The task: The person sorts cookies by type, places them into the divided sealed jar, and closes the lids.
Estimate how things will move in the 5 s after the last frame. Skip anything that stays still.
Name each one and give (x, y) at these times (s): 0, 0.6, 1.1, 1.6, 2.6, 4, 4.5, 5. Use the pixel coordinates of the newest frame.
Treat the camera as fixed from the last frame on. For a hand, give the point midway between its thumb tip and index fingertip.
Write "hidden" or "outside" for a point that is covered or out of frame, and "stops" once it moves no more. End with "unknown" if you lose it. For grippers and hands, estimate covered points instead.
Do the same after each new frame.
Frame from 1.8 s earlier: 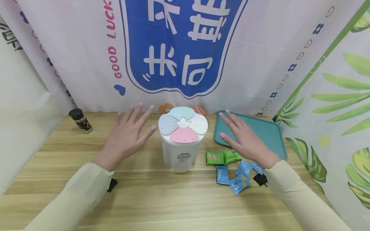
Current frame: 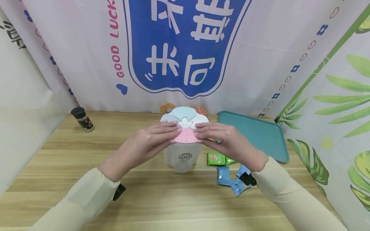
left hand: (172, 138) (171, 136) (173, 134) (172, 132) stops
right hand: (192, 141) (194, 136) (192, 128) (192, 124) (192, 119) (205, 154) (204, 156) (206, 151)

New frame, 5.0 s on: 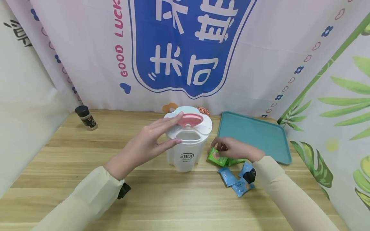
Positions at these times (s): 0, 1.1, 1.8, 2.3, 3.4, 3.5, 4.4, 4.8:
green cookie packet: (218, 157) (226, 121) (200, 123) (190, 132) (184, 162) stops
green cookie packet: (236, 161) (236, 161) (236, 161) (236, 161) (236, 161) (236, 161) (236, 161) (229, 158)
right hand: (208, 151) (224, 116) (203, 118) (189, 132) (189, 141) (189, 142) (219, 144) (222, 154)

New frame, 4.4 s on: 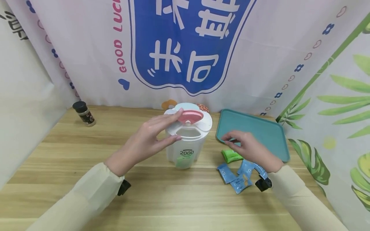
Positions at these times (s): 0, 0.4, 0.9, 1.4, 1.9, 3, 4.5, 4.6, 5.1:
green cookie packet: (232, 155) (229, 156) (229, 155) (230, 156) (233, 151) (215, 119) (185, 138) (185, 151) hidden
right hand: (218, 142) (221, 152) (221, 153) (221, 153) (225, 149) (218, 115) (188, 140) (188, 140) (194, 129)

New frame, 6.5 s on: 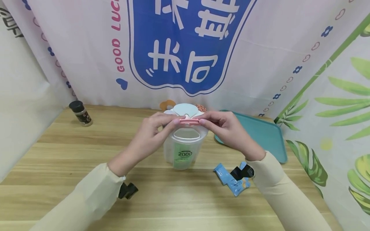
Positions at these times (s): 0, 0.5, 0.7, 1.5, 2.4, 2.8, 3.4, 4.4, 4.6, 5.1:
left hand: (176, 122) (175, 129) (176, 132) (175, 134) (176, 134) (159, 118) (153, 141) (156, 132) (155, 128) (157, 120)
right hand: (192, 123) (193, 130) (193, 133) (193, 137) (192, 139) (207, 118) (199, 121) (202, 128) (203, 133) (203, 141)

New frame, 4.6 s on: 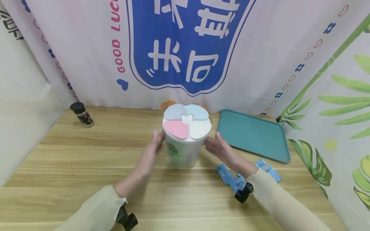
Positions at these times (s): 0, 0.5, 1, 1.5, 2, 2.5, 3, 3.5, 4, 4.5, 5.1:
left hand: (156, 129) (158, 121) (161, 119) (162, 116) (160, 117) (165, 117) (176, 136) (175, 135) (176, 133) (177, 130) (176, 126)
right hand: (204, 133) (204, 141) (204, 145) (203, 148) (204, 148) (211, 128) (195, 136) (196, 137) (197, 133) (196, 124) (197, 117)

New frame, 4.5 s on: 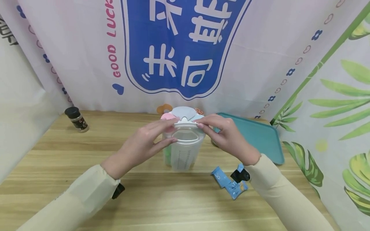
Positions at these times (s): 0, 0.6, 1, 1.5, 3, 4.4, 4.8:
blue cookie packet: (220, 176) (220, 176) (220, 176) (220, 176) (220, 176) (225, 138) (220, 122)
right hand: (192, 127) (192, 120) (191, 118) (193, 119) (211, 172) (222, 134) (223, 119)

